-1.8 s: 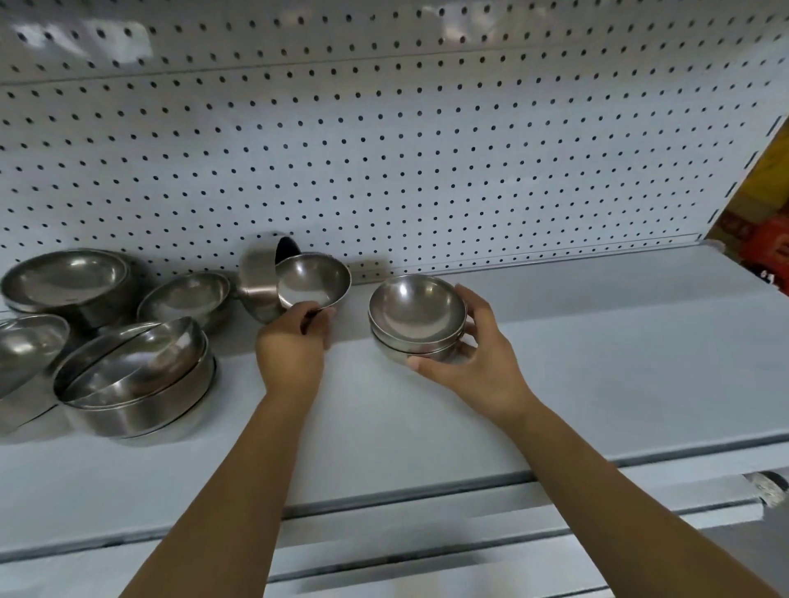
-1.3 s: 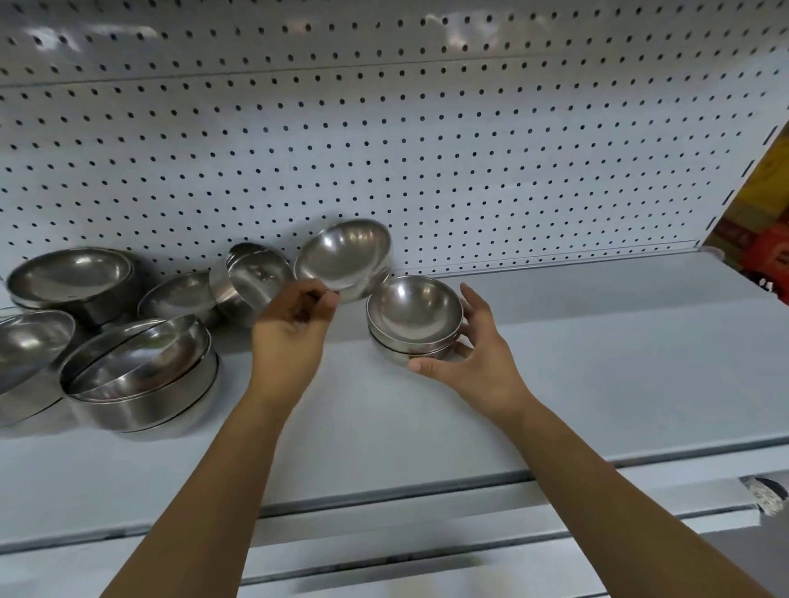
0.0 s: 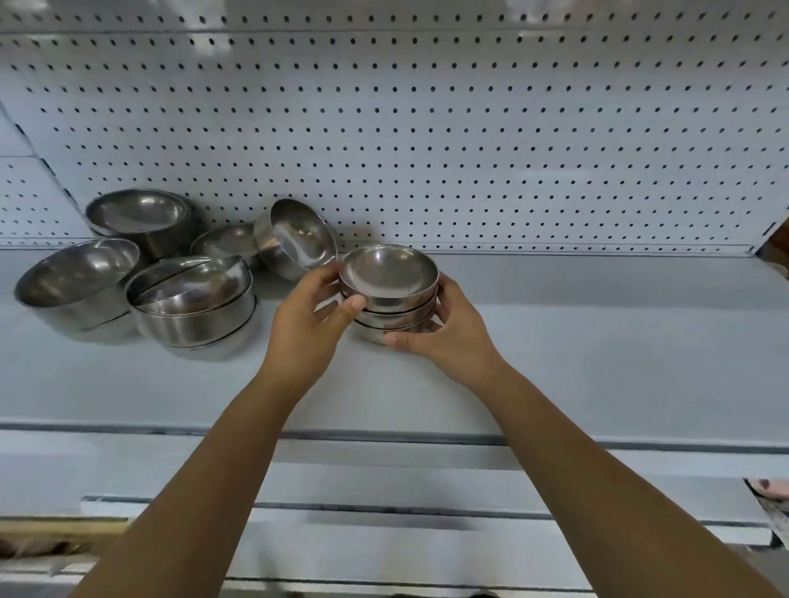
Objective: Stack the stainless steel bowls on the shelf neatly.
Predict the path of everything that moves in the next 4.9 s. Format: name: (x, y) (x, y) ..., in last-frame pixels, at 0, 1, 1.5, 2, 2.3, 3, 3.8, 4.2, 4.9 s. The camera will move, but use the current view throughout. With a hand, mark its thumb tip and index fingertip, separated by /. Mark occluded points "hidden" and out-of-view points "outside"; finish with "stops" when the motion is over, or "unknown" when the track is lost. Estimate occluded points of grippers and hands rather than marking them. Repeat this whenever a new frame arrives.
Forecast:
stack of small steel bowls: (392, 316) (336, 317) (334, 319) (339, 323) (340, 327) (332, 326) (339, 319) stops
small steel bowl: (388, 277) (329, 280) (330, 283) (336, 306) (337, 310) (329, 306) (336, 303) stops
small steel bowl: (194, 286) (208, 278) (268, 244) (324, 268) (327, 271) (329, 268) (340, 268) stops
small steel bowl: (227, 244) (227, 244) (227, 244) (227, 244) (227, 244) (227, 244) (239, 241) (245, 239) (231, 237)
left hand: (361, 299)/(349, 266) (220, 273)/(218, 297) (270, 260)/(271, 258) (320, 291)/(322, 287) (321, 298)/(323, 292) (257, 280)/(244, 263) (246, 251)/(242, 242) (250, 261)/(249, 254) (236, 235)/(229, 239)
right hand: (386, 343)/(419, 274) (323, 345)/(366, 273) (326, 350)/(363, 276) (324, 349)/(363, 275) (324, 349)/(363, 276) (322, 348)/(363, 276) (330, 345)/(372, 276) (329, 344)/(373, 273) (326, 343)/(370, 269)

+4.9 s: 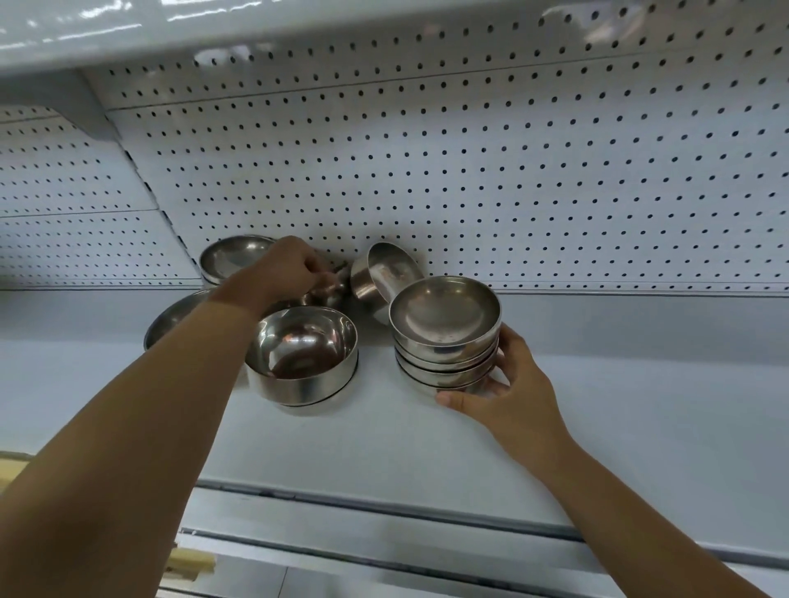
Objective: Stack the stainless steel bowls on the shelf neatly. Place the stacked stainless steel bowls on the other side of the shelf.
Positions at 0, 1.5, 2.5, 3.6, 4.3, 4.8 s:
stack of small steel bowls: (444, 374) (457, 378) (454, 379) outside hidden hidden
small steel bowl: (445, 359) (457, 362) (454, 367) outside hidden hidden
small steel bowl: (445, 317) (455, 347) (454, 348) outside hidden hidden
small steel bowl: (327, 282) (453, 315) (455, 309) outside hidden hidden
left hand: (334, 282)/(328, 286) (445, 346)/(439, 315) (461, 351)/(413, 294) outside unknown
right hand: (437, 406)/(480, 323) (441, 406)/(483, 326) (434, 410)/(497, 312) outside unknown

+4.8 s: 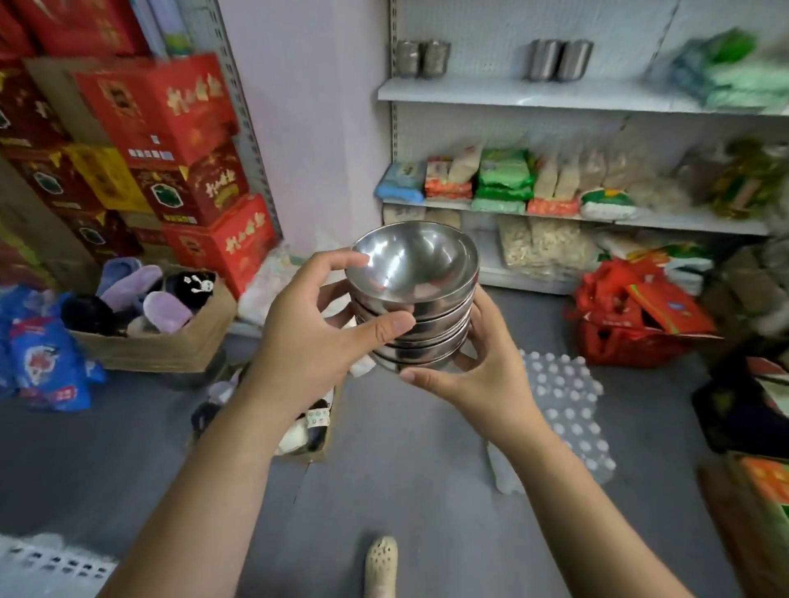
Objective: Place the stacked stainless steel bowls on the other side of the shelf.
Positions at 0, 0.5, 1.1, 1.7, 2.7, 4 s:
stack of small steel bowls: (417, 342) (457, 199) (513, 138) (492, 106) (471, 63) (466, 68)
small steel bowl: (417, 335) (458, 195) (514, 135) (492, 104) (471, 60) (466, 66)
small steel bowl: (417, 321) (460, 185) (515, 128) (493, 99) (471, 56) (466, 62)
small steel bowl: (413, 268) (465, 131) (522, 86) (498, 63) (474, 30) (469, 44)
left hand: (414, 321)/(374, 259) (447, 177)/(440, 142) (507, 124)/(495, 96) (486, 94)/(477, 74) (468, 48)/(459, 34) (454, 71)/(442, 69)
right hand: (403, 372)/(458, 278) (444, 227)/(493, 176) (506, 157)/(535, 122) (486, 123)/(510, 97) (467, 76)/(482, 54) (463, 75)/(473, 59)

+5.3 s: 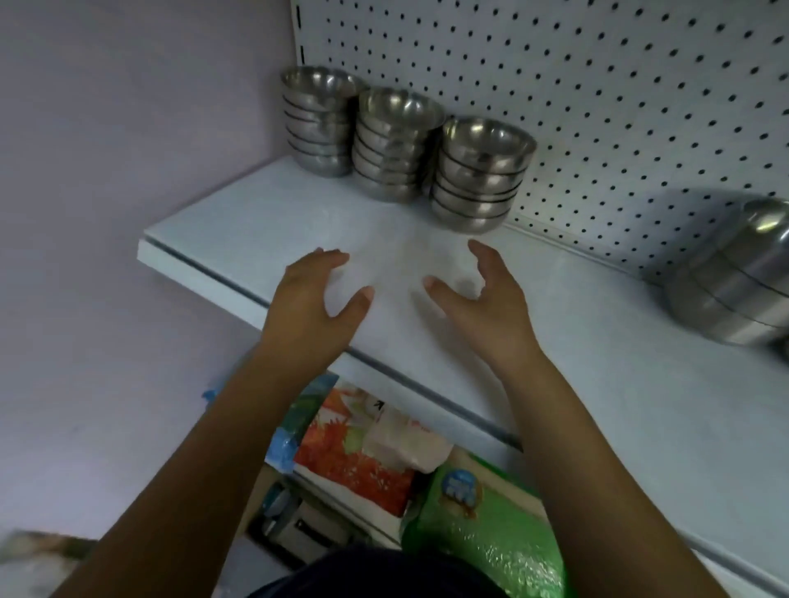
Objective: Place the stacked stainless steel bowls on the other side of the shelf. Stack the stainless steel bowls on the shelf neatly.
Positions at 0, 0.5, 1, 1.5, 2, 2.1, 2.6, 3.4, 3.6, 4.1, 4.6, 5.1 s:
left hand: (366, 291)/(345, 257) outside unknown
right hand: (429, 272)/(471, 235) (100, 582)/(102, 501) unknown

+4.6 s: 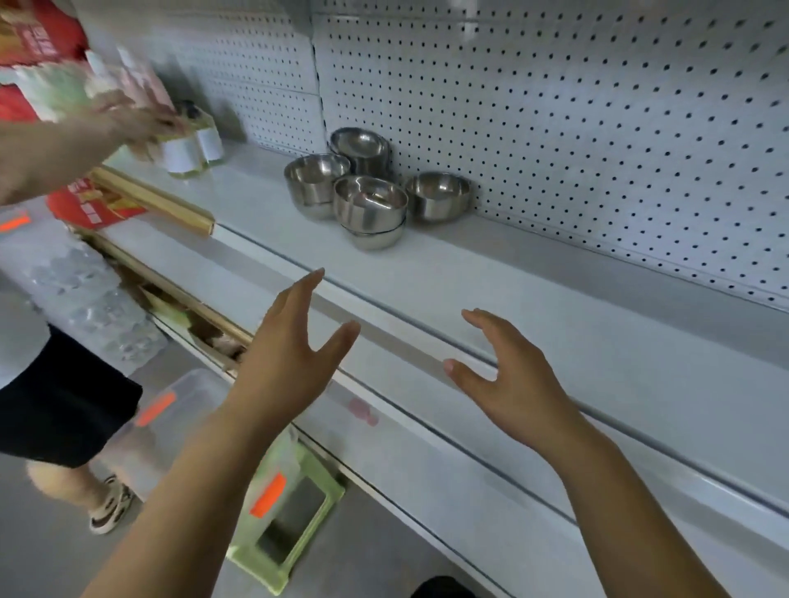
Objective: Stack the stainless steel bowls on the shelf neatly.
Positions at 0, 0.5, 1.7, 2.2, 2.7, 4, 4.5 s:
large steel bowl: (370, 205) (370, 205) (417, 199) (448, 242) (443, 254) stops
large steel bowl: (438, 196) (438, 196) (489, 166) (497, 181) (461, 209) (444, 221) (444, 219)
large steel bowl: (316, 179) (316, 179) (316, 179) (316, 179) (316, 179) (318, 177) (333, 151)
left hand: (357, 320)/(320, 266) (361, 237)/(331, 198) (416, 242)/(396, 204) (444, 274)/(430, 244) (439, 266)/(409, 227) (339, 193)/(321, 184) (341, 172)/(327, 166)
right hand: (449, 360)/(463, 311) (434, 247)/(457, 217) (498, 182)/(506, 178) (525, 194)/(526, 196) (488, 214)/(494, 206) (436, 256)/(473, 195) (435, 255)/(473, 194)

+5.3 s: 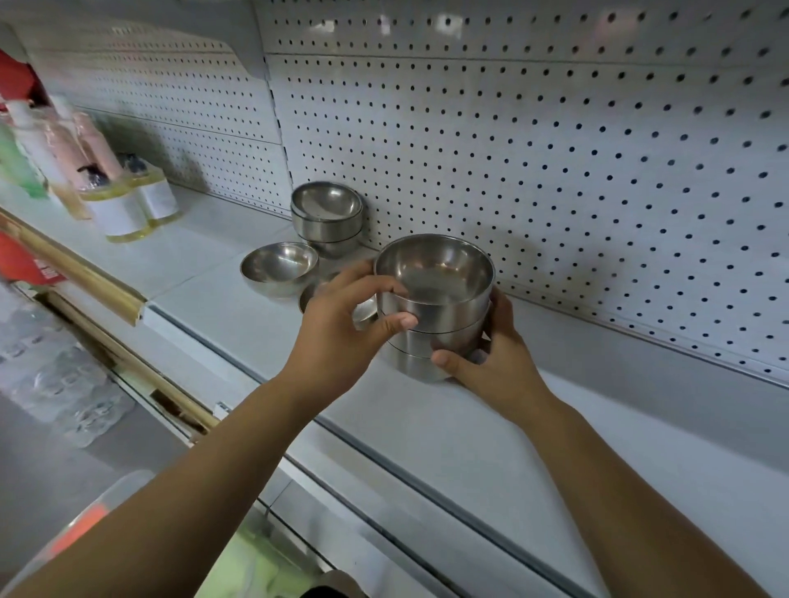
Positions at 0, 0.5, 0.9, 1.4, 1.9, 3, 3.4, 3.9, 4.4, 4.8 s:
large steel bowl: (428, 361) (452, 359) (466, 346) (459, 344) stops
large steel bowl: (433, 333) (459, 335) (471, 321) (466, 321) stops
large steel bowl: (434, 282) (464, 281) (479, 272) stops
small steel bowl: (327, 201) (327, 201) (327, 201) (327, 201) (334, 203) (399, 262) stops
large steel bowl: (328, 222) (328, 222) (328, 222) (328, 222) (328, 222) (328, 222) (328, 222) (328, 222) (332, 210) (353, 187)
left hand: (411, 319)/(404, 296) (432, 317)/(413, 261) (361, 232)/(347, 218) (327, 225)/(329, 220) (334, 226)/(333, 216) (395, 270)/(393, 267) (403, 276)/(401, 278) (359, 224)/(336, 216) (345, 221)/(338, 229) (356, 195)/(350, 203)
right hand: (429, 357)/(471, 279) (446, 363)/(509, 270) (459, 353)/(528, 270) (453, 353)/(528, 269) (452, 354)/(521, 272) (450, 351)/(520, 272) (451, 351)/(520, 273) stops

